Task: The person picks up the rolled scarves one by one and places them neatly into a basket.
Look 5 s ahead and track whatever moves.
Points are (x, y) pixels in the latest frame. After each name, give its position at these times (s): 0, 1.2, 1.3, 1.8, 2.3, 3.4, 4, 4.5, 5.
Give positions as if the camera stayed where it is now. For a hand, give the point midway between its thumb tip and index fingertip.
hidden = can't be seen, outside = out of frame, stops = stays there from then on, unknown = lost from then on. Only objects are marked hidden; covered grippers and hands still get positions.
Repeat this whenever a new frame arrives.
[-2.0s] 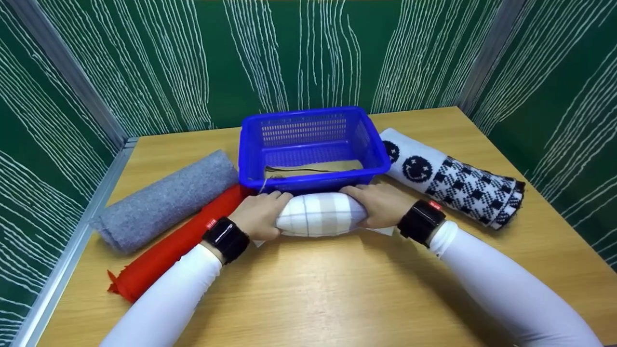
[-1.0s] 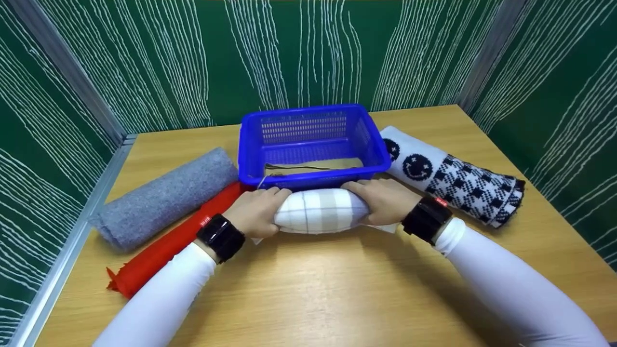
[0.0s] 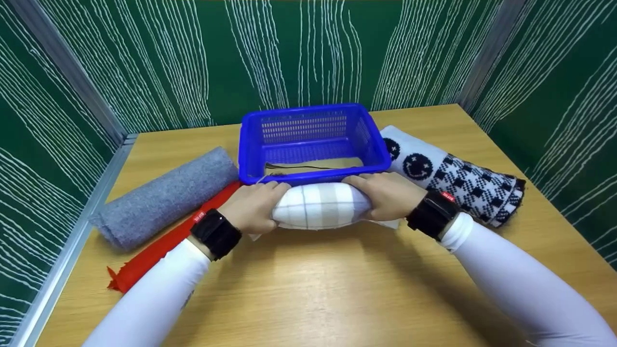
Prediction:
rolled white plaid scarf: (320, 205) (318, 198) (318, 197) (319, 194) (319, 190) (320, 183) (320, 178) (319, 174) (319, 170)
left hand: (295, 206) (290, 201) (290, 200) (293, 194) (290, 191) (293, 185) (292, 180) (292, 176) (292, 171)
right hand: (360, 202) (361, 192) (361, 192) (361, 187) (360, 184) (363, 179) (364, 173) (363, 169) (363, 165)

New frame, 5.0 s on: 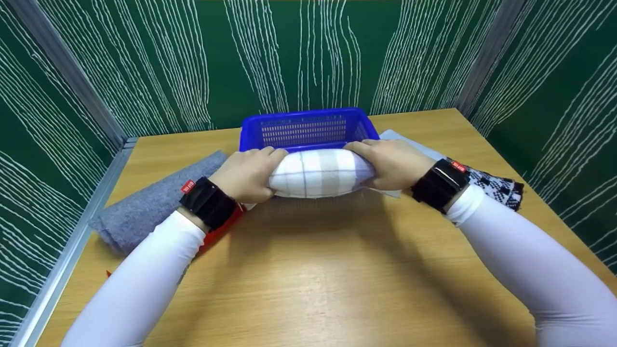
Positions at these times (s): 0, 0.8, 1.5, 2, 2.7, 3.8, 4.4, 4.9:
rolled white plaid scarf: (319, 173) (319, 167) (319, 161) (320, 157) (319, 154) (319, 148) stops
left hand: (292, 174) (293, 168) (294, 164) (295, 159) (295, 155) (293, 149) (294, 147) (293, 144)
right hand: (363, 168) (362, 162) (362, 155) (364, 151) (363, 148) (362, 143) stops

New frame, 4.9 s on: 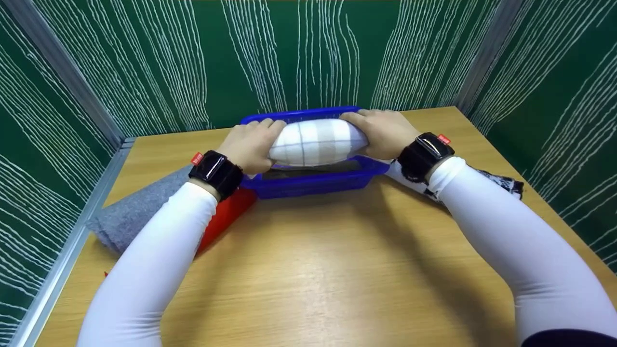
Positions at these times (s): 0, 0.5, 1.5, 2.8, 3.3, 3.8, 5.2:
right hand: (358, 138) (358, 136) (357, 133) (356, 127) (357, 125) (356, 126) (354, 133)

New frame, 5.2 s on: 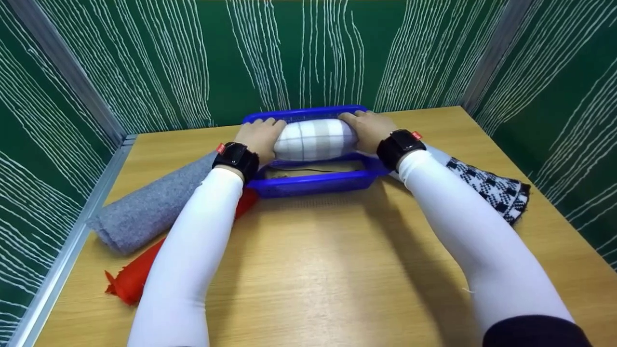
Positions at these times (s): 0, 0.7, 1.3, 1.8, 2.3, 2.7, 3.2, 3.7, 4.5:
rolled white plaid scarf: (314, 140) (313, 139) (312, 143) (311, 145) (311, 146) (310, 146) (309, 149) stops
left hand: (292, 139) (290, 139) (290, 140) (292, 145) (293, 142) (290, 145) (294, 144) (291, 153) (289, 145)
right hand: (358, 132) (360, 130) (358, 131) (359, 135) (357, 142) (361, 137) (360, 143) (360, 148) (355, 138)

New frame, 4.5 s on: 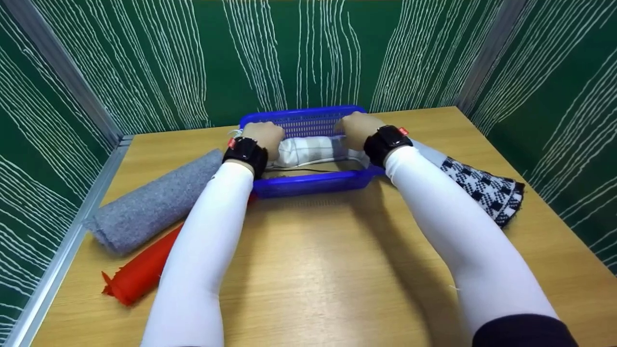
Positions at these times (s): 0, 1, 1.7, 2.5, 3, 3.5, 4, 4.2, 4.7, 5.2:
left hand: (286, 145) (290, 148) (290, 159) (290, 163) (290, 164) (287, 166) (287, 166) (284, 167) (265, 170) (246, 180)
right hand: (352, 138) (343, 136) (340, 146) (334, 153) (332, 155) (324, 160) (315, 167) (315, 169) (307, 174) (299, 179)

